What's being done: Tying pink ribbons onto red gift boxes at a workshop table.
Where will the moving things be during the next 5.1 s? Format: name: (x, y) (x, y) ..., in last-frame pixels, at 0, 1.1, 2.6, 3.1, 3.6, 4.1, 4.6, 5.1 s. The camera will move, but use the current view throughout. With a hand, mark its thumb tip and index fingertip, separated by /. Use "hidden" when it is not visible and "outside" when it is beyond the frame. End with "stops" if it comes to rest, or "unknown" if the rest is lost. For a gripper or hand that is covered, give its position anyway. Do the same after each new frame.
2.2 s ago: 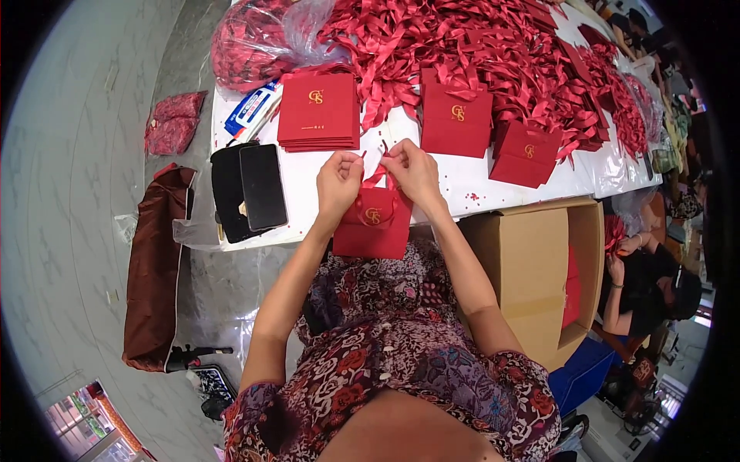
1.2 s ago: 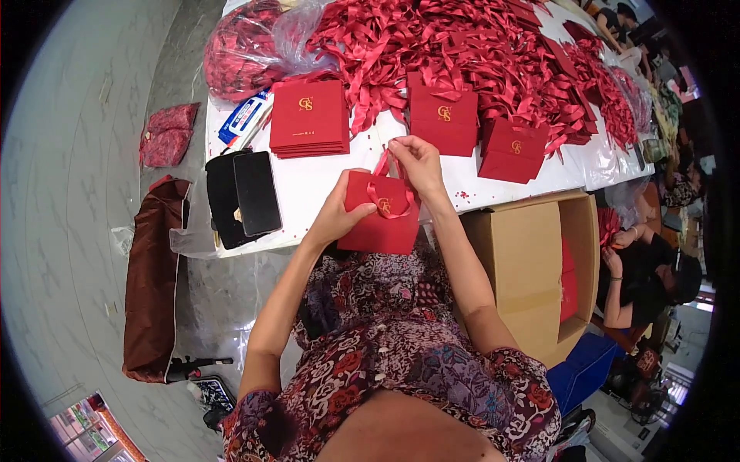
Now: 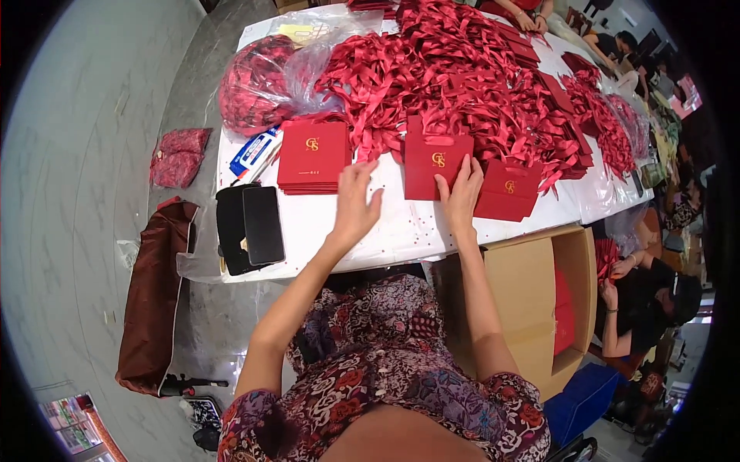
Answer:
red gift bag with gold logo: (313, 154) (340, 232) (358, 249) (357, 252) (347, 250) (350, 252) (342, 249) (338, 247)
pink satin ribbon: hidden (386, 175) (367, 218) (366, 221) (391, 254) (382, 256) (369, 240) (371, 247)
left hand: (378, 192)/(373, 162) (347, 266)/(350, 240) (360, 222)/(359, 212) (362, 224)/(362, 213) (355, 226)/(361, 220) (371, 236)/(368, 231) (352, 220)/(346, 213) (360, 217)/(361, 216)
right hand: (443, 174)/(468, 155) (403, 194)/(401, 189) (371, 218)/(375, 216) (370, 220)/(374, 215) (373, 216)/(375, 216) (371, 207)/(375, 211) (385, 229)/(391, 224) (382, 221)/(386, 218)

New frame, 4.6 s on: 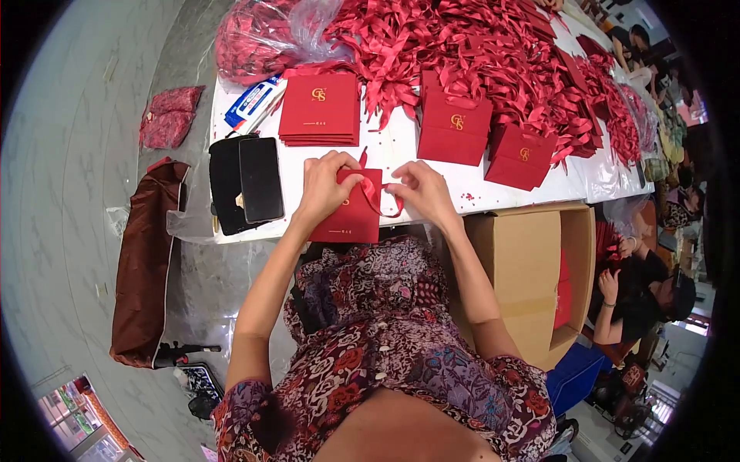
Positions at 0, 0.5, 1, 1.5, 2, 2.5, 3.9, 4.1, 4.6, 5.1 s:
red gift bag with gold logo: (347, 207) (343, 205) (343, 205) (357, 210) (363, 213) (375, 206) (375, 220) (384, 224) (384, 227) (379, 230)
pink satin ribbon: (376, 199) (379, 205) (371, 204) (359, 187) (356, 186) (359, 182) (385, 197) (393, 201) (390, 209) (378, 210)
left hand: (359, 176)/(353, 168) (368, 173)/(368, 172) (367, 185)/(370, 183) (333, 188)/(329, 171) (339, 188)/(338, 179) (341, 186)/(342, 179) (367, 187)/(360, 182) (372, 192)/(365, 186) (371, 196)/(364, 192) (370, 175)/(358, 174)
right hand: (393, 187)/(400, 183) (393, 178)/(397, 176) (371, 178)/(372, 173) (352, 188)/(355, 183) (350, 189)/(353, 185) (352, 185)/(359, 181) (382, 143)/(381, 146) (407, 154)/(411, 154) (405, 177)/(414, 177) (390, 174)/(390, 173)

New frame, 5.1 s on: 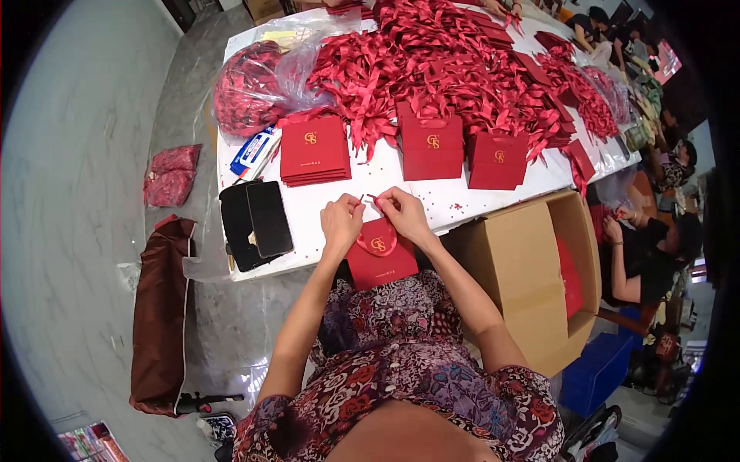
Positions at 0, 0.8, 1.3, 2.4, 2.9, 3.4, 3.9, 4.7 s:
red gift bag with gold logo: (380, 253) (378, 248) (383, 246) (367, 234) (339, 230) (350, 236) (358, 238) (359, 250)
pink satin ribbon: (377, 236) (380, 240) (392, 228) (385, 214) (358, 194) (347, 188) (349, 189) (344, 199)
pink satin ribbon: hidden hidden hidden hidden hidden (372, 142) (400, 168) (404, 182)
left hand: (364, 205)/(354, 205) (373, 205)/(371, 207) (373, 235)/(369, 216) (355, 263)/(348, 222) (341, 252)/(333, 231) (372, 256)/(359, 221) (358, 224)/(352, 200) (361, 224)/(361, 212)
right hand: (382, 200)/(382, 200) (378, 201)/(378, 193) (393, 188)/(392, 189) (393, 172)/(395, 178) (372, 153)/(371, 151) (380, 162)/(380, 157) (380, 213)/(382, 210) (369, 218)/(376, 214)

